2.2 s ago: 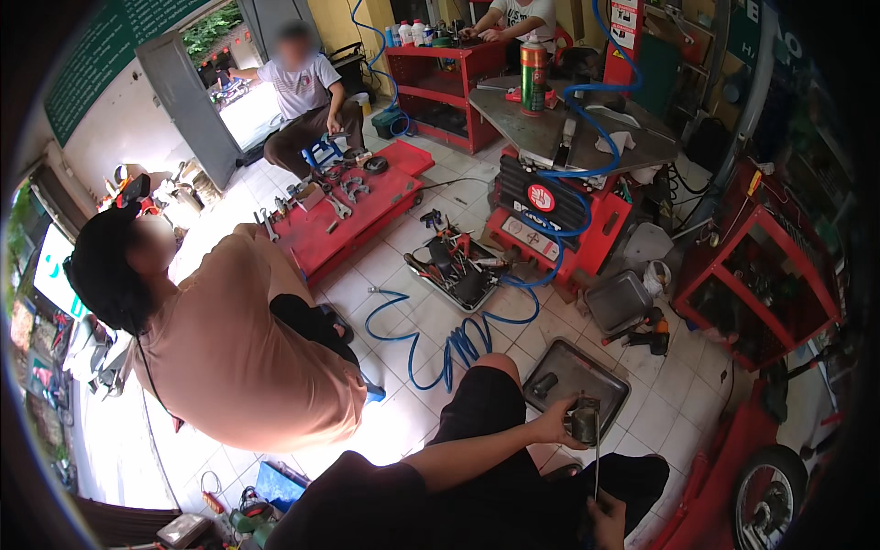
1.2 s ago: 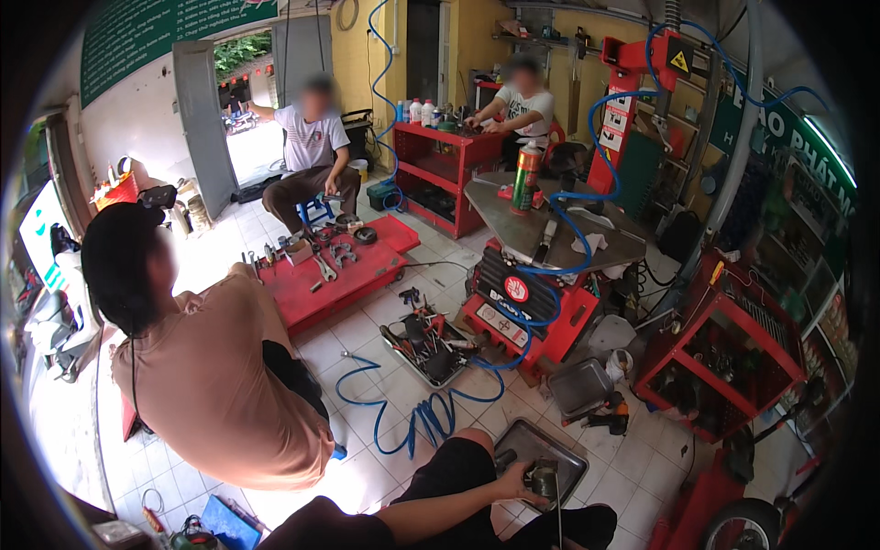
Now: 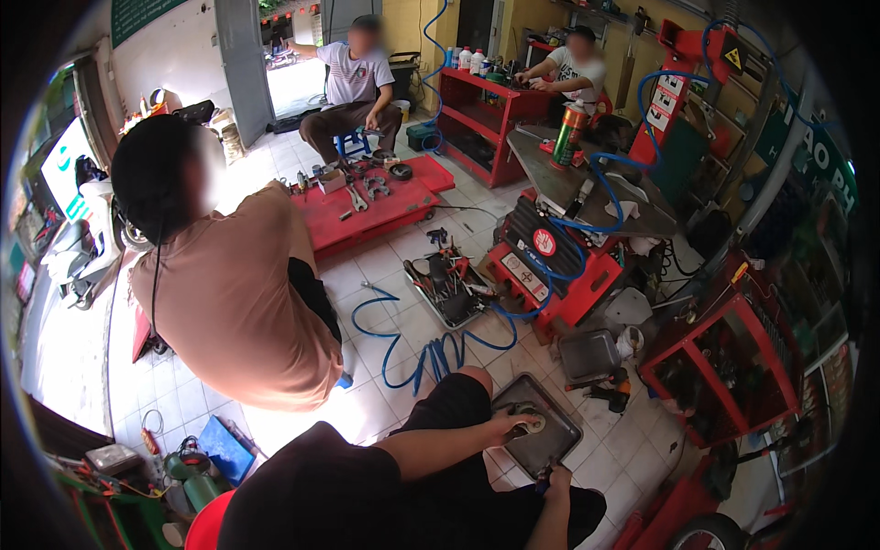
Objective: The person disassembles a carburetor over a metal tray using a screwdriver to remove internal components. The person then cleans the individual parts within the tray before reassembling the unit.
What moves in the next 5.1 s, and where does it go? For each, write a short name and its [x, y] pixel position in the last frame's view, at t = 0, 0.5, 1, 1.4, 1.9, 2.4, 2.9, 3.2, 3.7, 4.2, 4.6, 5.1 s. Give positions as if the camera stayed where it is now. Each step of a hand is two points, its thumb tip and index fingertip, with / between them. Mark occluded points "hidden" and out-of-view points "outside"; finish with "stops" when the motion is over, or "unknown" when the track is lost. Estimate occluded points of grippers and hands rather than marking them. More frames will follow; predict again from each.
round metal motor-like housing: [525, 421] [515, 422] [519, 425] [512, 426] [517, 429] [511, 431] stops
long screwdriver with blue handle: [549, 465] [533, 438] [554, 414] [451, 260] [540, 444] [516, 451] stops
left hand: [534, 419]/[533, 410] [530, 422]/[525, 415] [530, 419]/[527, 413] [525, 427]/[516, 415] [529, 425]/[516, 417] [522, 429]/[515, 419] [526, 435]/[515, 421] stops
right hand: [551, 453]/[549, 451] [526, 453]/[531, 447] [543, 429]/[551, 414] [504, 337]/[500, 295] [536, 467]/[541, 458] [519, 463]/[524, 464] [521, 471]/[525, 470] stops

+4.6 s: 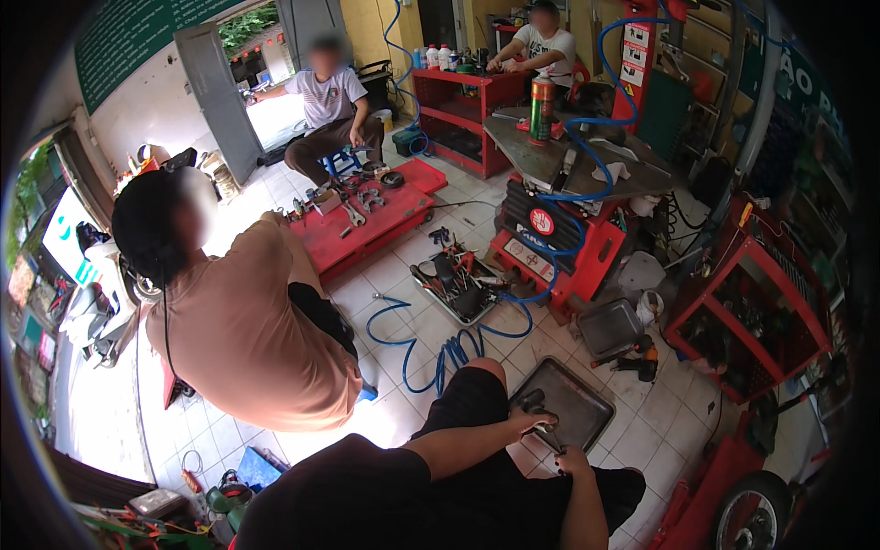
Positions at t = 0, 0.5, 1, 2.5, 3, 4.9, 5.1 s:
round metal motor-like housing: [540, 423] [541, 423] [543, 427] [537, 425] [541, 426] [546, 406] [543, 402]
long screwdriver with blue handle: [550, 443] [551, 442] [551, 446] [546, 442] [547, 442] [582, 413] [568, 415]
left hand: [553, 420]/[544, 408] [553, 420]/[544, 409] [553, 424]/[544, 413] [548, 423]/[544, 419] [551, 423]/[545, 414] [542, 400]/[546, 397] [542, 397]/[547, 391]
right hand: [554, 458]/[559, 457] [553, 456]/[559, 459] [553, 460]/[560, 460] [556, 460]/[560, 457] [550, 458]/[558, 457] [573, 438]/[576, 432] [571, 440]/[578, 432]

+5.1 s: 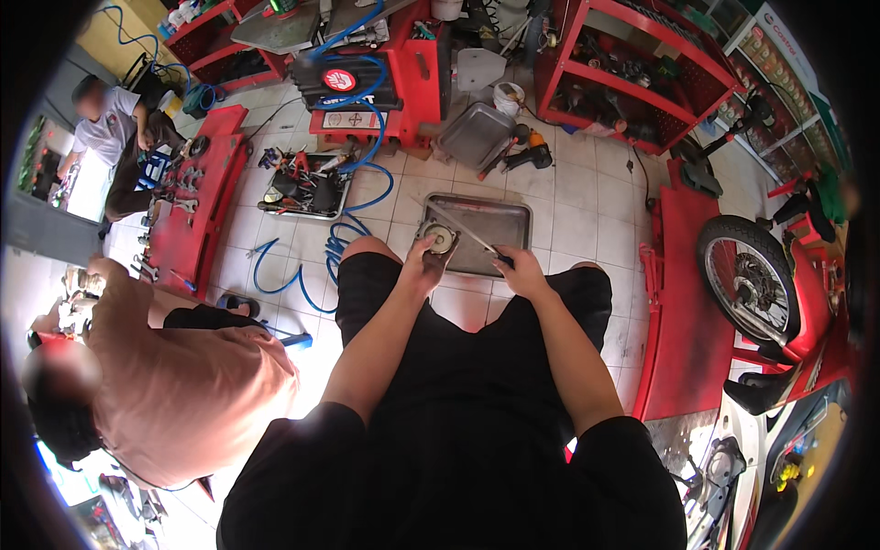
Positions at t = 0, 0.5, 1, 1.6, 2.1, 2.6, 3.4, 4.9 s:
round metal motor-like housing: [439, 241] [440, 238] [445, 254] [447, 258] [455, 259] stops
long screwdriver with blue handle: [476, 238] [476, 234] [518, 246] [532, 222] [511, 257] [516, 264] [510, 266] [512, 239]
left hand: [433, 237]/[437, 227] [435, 235]/[439, 225] [450, 246]/[444, 245] [453, 250]/[445, 248] [461, 250]/[450, 249] [464, 255]/[454, 254] stops
right hand: [495, 261]/[497, 248] [491, 256]/[494, 243] [510, 243]/[509, 246] [515, 243]/[517, 238] [501, 242]/[502, 241] [507, 250]/[507, 250] [502, 255]/[501, 256] [506, 250]/[508, 254]

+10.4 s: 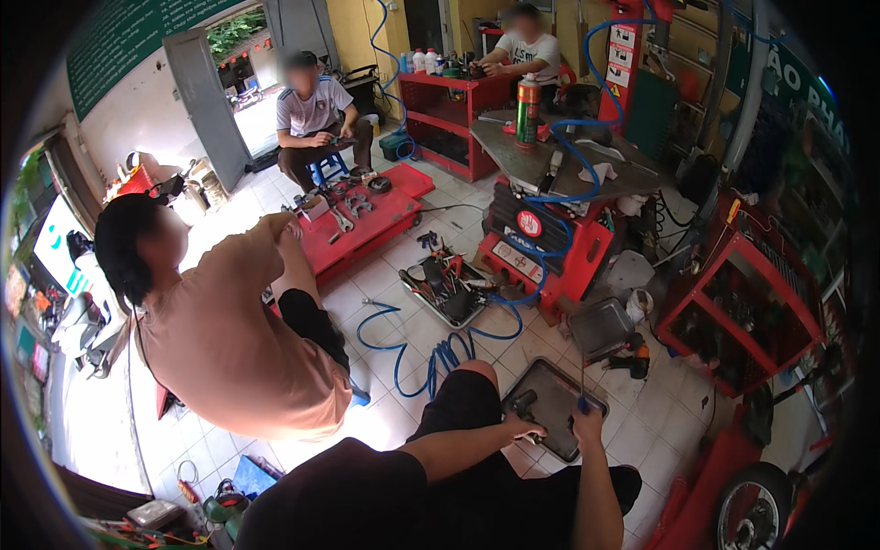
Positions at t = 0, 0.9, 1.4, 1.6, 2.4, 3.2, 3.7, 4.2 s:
long screwdriver with blue handle: [583, 381] [569, 405] [629, 417] [573, 439] [572, 436] [579, 432] [623, 424] [583, 442]
right hand: [575, 403]/[578, 400] [564, 437]/[564, 437] [589, 423]/[590, 420] [565, 446]/[565, 448] [562, 441]/[563, 444] [572, 439]/[575, 440] [600, 436]/[595, 440] [565, 452]/[564, 456]

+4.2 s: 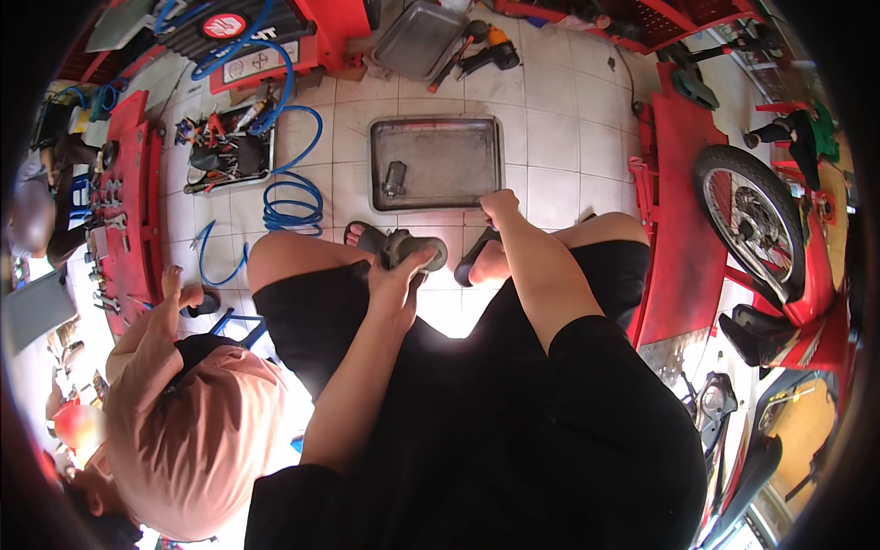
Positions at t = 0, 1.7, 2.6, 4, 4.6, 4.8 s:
round metal motor-like housing: [417, 253] [392, 263] [386, 159] [395, 163] stops
long screwdriver with blue handle: [496, 179] [563, 101] [401, 122] [376, 215] [381, 228] [372, 210]
left hand: [431, 258]/[408, 237] [355, 285]/[395, 219] [358, 152]/[389, 132] [363, 156]/[400, 141] stops
right hand: [485, 202]/[487, 207] [461, 241]/[466, 214] [428, 175]/[430, 150] [441, 178]/[437, 151] [427, 182]/[435, 156] [427, 179]/[435, 153]

